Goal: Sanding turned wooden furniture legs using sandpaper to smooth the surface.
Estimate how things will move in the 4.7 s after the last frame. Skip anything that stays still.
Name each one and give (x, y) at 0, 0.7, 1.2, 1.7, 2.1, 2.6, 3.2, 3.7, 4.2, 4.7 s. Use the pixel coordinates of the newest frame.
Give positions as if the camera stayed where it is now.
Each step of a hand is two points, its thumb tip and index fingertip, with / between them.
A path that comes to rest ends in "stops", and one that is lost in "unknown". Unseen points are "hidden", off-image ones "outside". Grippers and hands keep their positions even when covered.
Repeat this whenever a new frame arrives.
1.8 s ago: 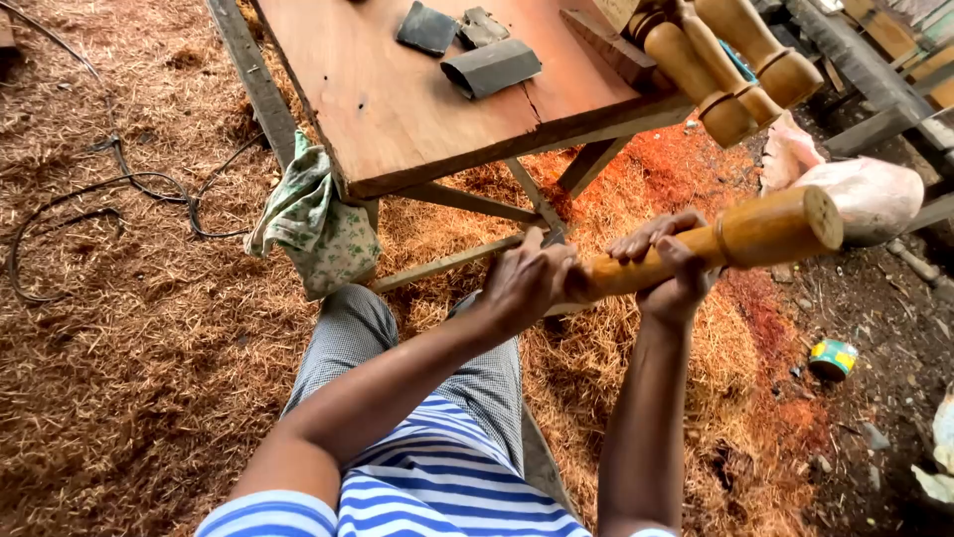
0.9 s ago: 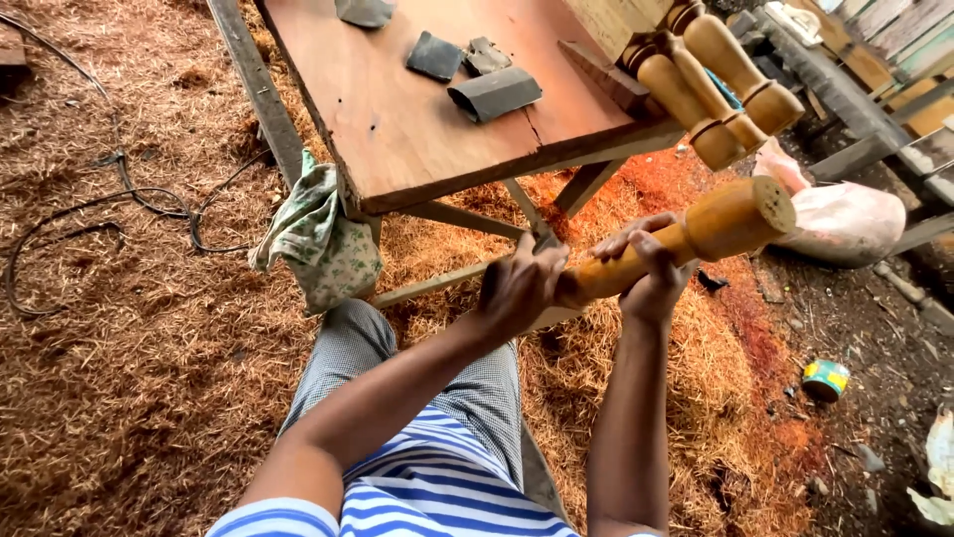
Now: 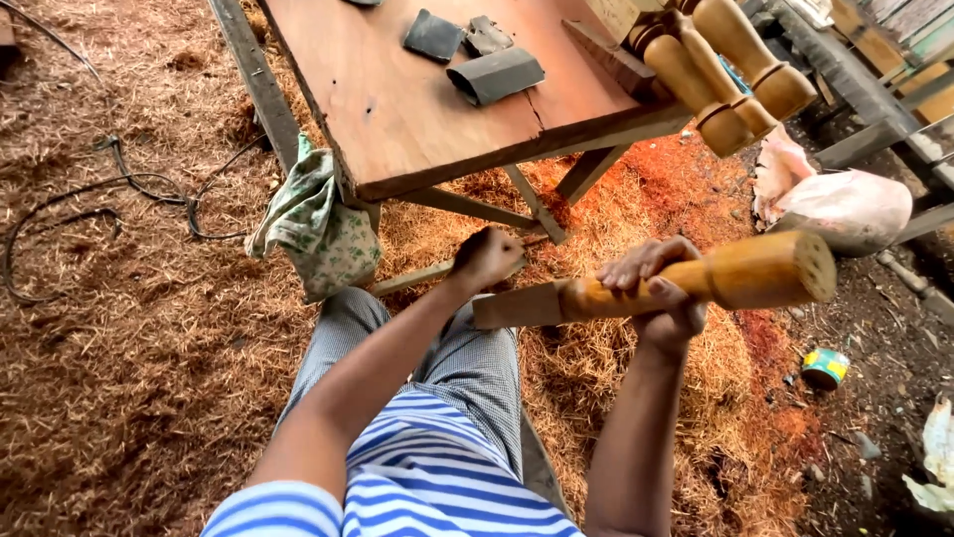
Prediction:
turned wooden furniture leg: (641, 291) (682, 314) (673, 303) (637, 262) (637, 256) (612, 248) (619, 246) (618, 247) (616, 255) (603, 244)
small dark sandpaper piece: (552, 264) (549, 313) hidden hidden hidden hidden (547, 312) (544, 318) (537, 318) (524, 306)
left hand: (517, 253)/(504, 267) (550, 326)/(582, 292) (536, 336)/(571, 292) (521, 329)/(548, 285) (525, 320)/(542, 283) (512, 315)/(537, 281) (547, 331)/(546, 256) (552, 333)/(548, 255) (545, 340)/(550, 258) (538, 325)/(539, 278)
right hand: (657, 283)/(651, 272) (725, 311)/(722, 294) (711, 312)/(697, 286) (650, 235)/(666, 218) (652, 225)/(655, 218) (613, 203)/(615, 206) (613, 213)/(614, 216) (615, 217)/(614, 218) (610, 230)/(612, 227) (601, 210)/(600, 211)

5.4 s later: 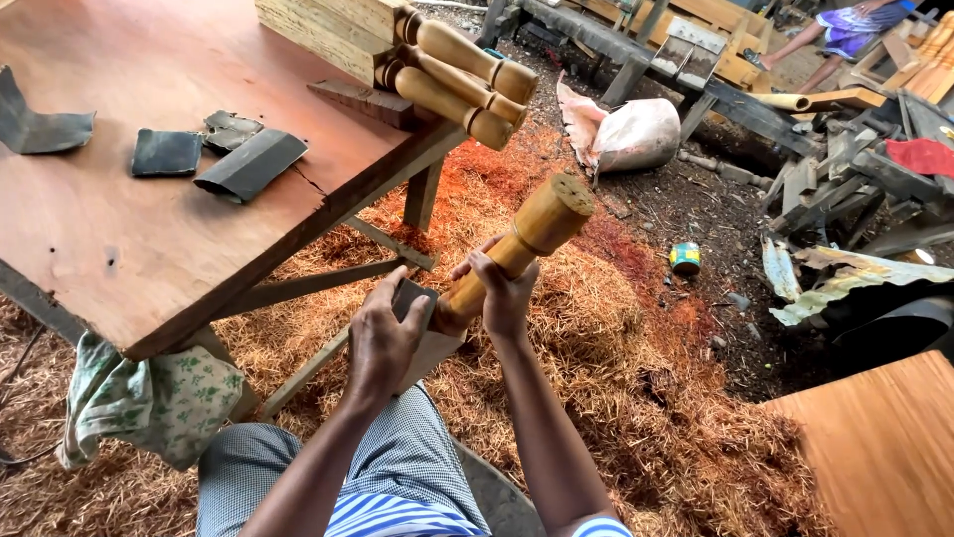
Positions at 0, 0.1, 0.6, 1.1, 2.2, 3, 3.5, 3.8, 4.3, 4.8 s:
turned wooden furniture leg: (480, 280) (481, 280) (477, 282) (495, 286) (518, 339) (505, 346) (508, 319) (499, 328) stops
small dark sandpaper piece: (413, 303) (413, 303) (409, 312) (403, 314) (423, 356) (417, 356) (413, 339) (417, 320) (409, 339) (416, 333)
left hand: (425, 299)/(398, 269) (423, 298)/(395, 270) (424, 301)/(401, 275) (405, 300)/(388, 278) (441, 361)/(410, 317) (428, 360)/(396, 318) (428, 343)/(397, 302) (433, 324)/(402, 283) (422, 341)/(389, 303) (430, 336)/(400, 295)
right hand: (475, 257)/(483, 249) (475, 257)/(481, 249) (472, 259)/(482, 248) (490, 263)/(505, 245) (517, 317)/(529, 304) (492, 326)/(505, 315) (508, 293)/(522, 278) (489, 309)/(499, 294) stops

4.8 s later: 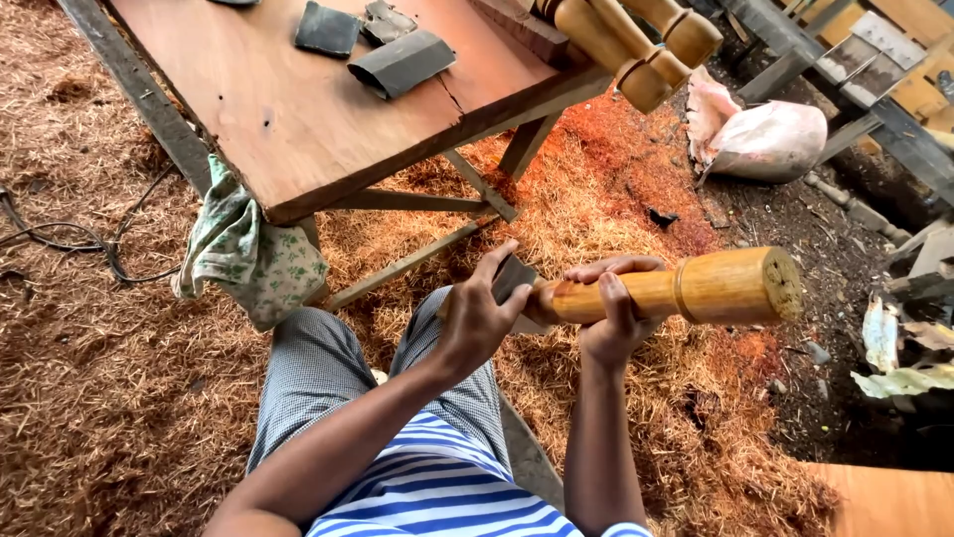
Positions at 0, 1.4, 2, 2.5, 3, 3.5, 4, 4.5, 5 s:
turned wooden furniture leg: (608, 298) (602, 282) (591, 261) (573, 244) (571, 249) (577, 249) stops
small dark sandpaper piece: (513, 279) (511, 265) (507, 247) (493, 244) (501, 231) (505, 234) (504, 243) stops
left hand: (526, 286)/(509, 237) (524, 272)/(511, 227) (522, 255)/(507, 207) (507, 253)/(487, 209) (516, 239)/(502, 198) (518, 245)/(503, 199) (519, 254)/(503, 208) (514, 251)/(501, 207) (514, 256)/(507, 215)
right hand: (608, 277)/(625, 265) (596, 265)/(607, 252) (587, 248)/(601, 224) (564, 215)/(571, 204) (566, 227)/(572, 215) (574, 227)/(576, 216) (580, 226)/(584, 213) (584, 219)/(585, 207) (590, 214)/(592, 204)

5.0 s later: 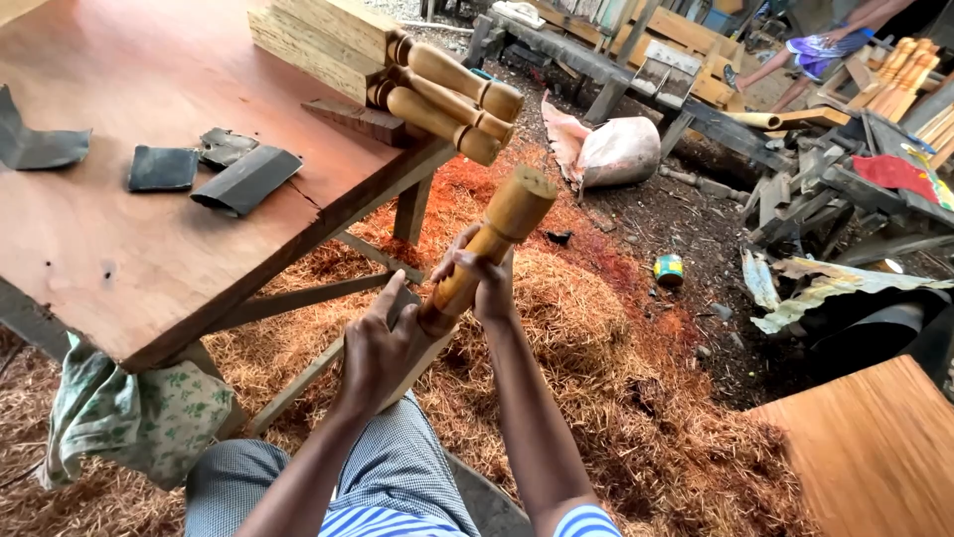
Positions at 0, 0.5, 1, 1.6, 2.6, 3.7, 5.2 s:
turned wooden furniture leg: (458, 283) (464, 282) (460, 272) (459, 271) (451, 274) (447, 272) (431, 270)
small dark sandpaper piece: (401, 306) (406, 309) (403, 300) (405, 288) (396, 287) (397, 299) (385, 301)
left hand: (411, 310)/(394, 274) (412, 312)/(396, 275) (412, 302)/(391, 268) (413, 290)/(393, 256) (405, 290)/(384, 255) (404, 304)/(385, 271) (385, 305)/(370, 272)
right hand: (458, 254)/(460, 244) (462, 254)/(464, 243) (454, 243)/(456, 232) (455, 246)/(457, 233) (443, 253)/(443, 241) (441, 238)/(442, 233) (416, 250)/(417, 238)

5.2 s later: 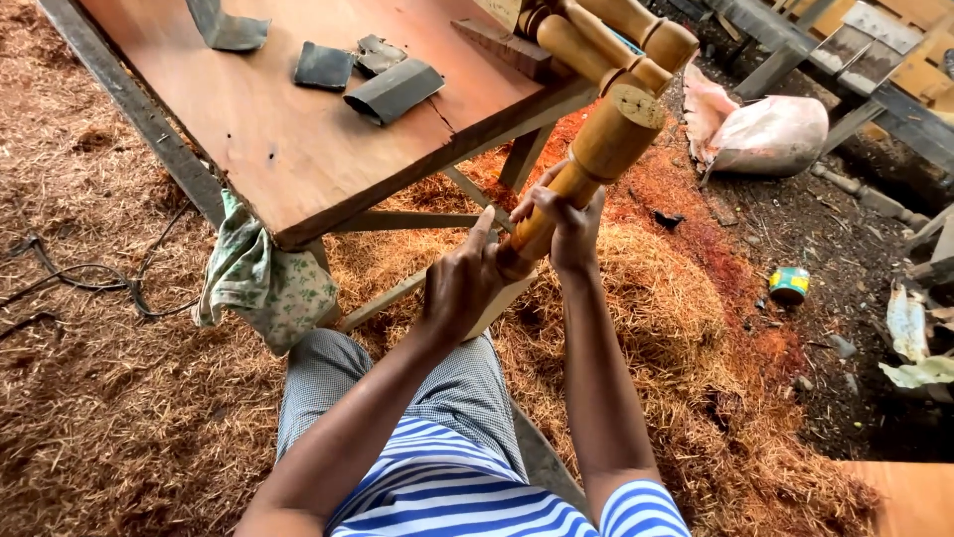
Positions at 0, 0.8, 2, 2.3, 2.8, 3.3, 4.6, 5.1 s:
left hand: (491, 244)/(483, 208) (478, 223)/(478, 206) (494, 240)/(502, 209) (508, 230)/(512, 196) (506, 239)/(512, 209) (500, 245)/(504, 216) (502, 248)/(505, 211) (507, 240)/(512, 208)
right hand: (540, 194)/(541, 181) (544, 203)/(547, 190) (553, 206)/(554, 193) (547, 204)/(550, 186) (564, 208)/(563, 195) (561, 209)/(559, 199) (561, 216)/(560, 205) (566, 208)/(567, 198)

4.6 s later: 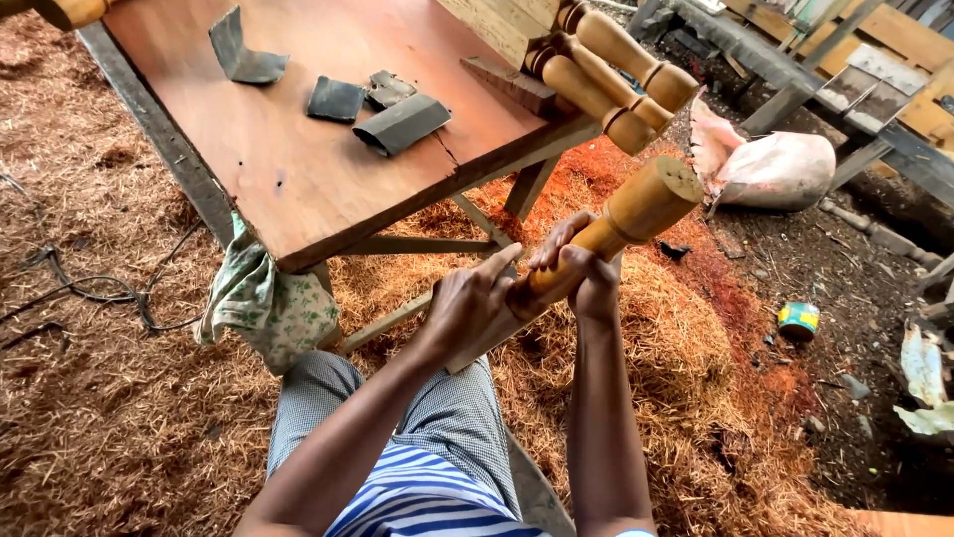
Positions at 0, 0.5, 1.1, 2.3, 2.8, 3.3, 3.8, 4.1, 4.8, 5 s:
turned wooden furniture leg: (566, 265) (568, 263) (561, 258) (589, 284) (565, 275) (550, 269) (537, 259) (530, 255) (536, 256) (540, 255)
small dark sandpaper piece: (508, 273) (512, 268) (515, 252) (505, 296) hidden hidden hidden hidden hidden hidden
left hand: (509, 279)/(513, 244) (514, 271)/(520, 241) (512, 255)/(519, 222) (507, 298)/(504, 260) (529, 285)/(525, 243) (500, 282)/(516, 256) (488, 273)/(504, 246) (493, 275)/(509, 237) (500, 259)/(499, 262) (497, 271)/(511, 251)
right hand: (567, 252)/(566, 241) (572, 244)/(573, 234) (559, 238)/(561, 226) (594, 272)/(594, 260) (560, 259)/(562, 247) (546, 251)/(551, 235) (532, 242)/(535, 223) (524, 230)/(530, 213) (526, 237)/(534, 220) (541, 234)/(544, 216)

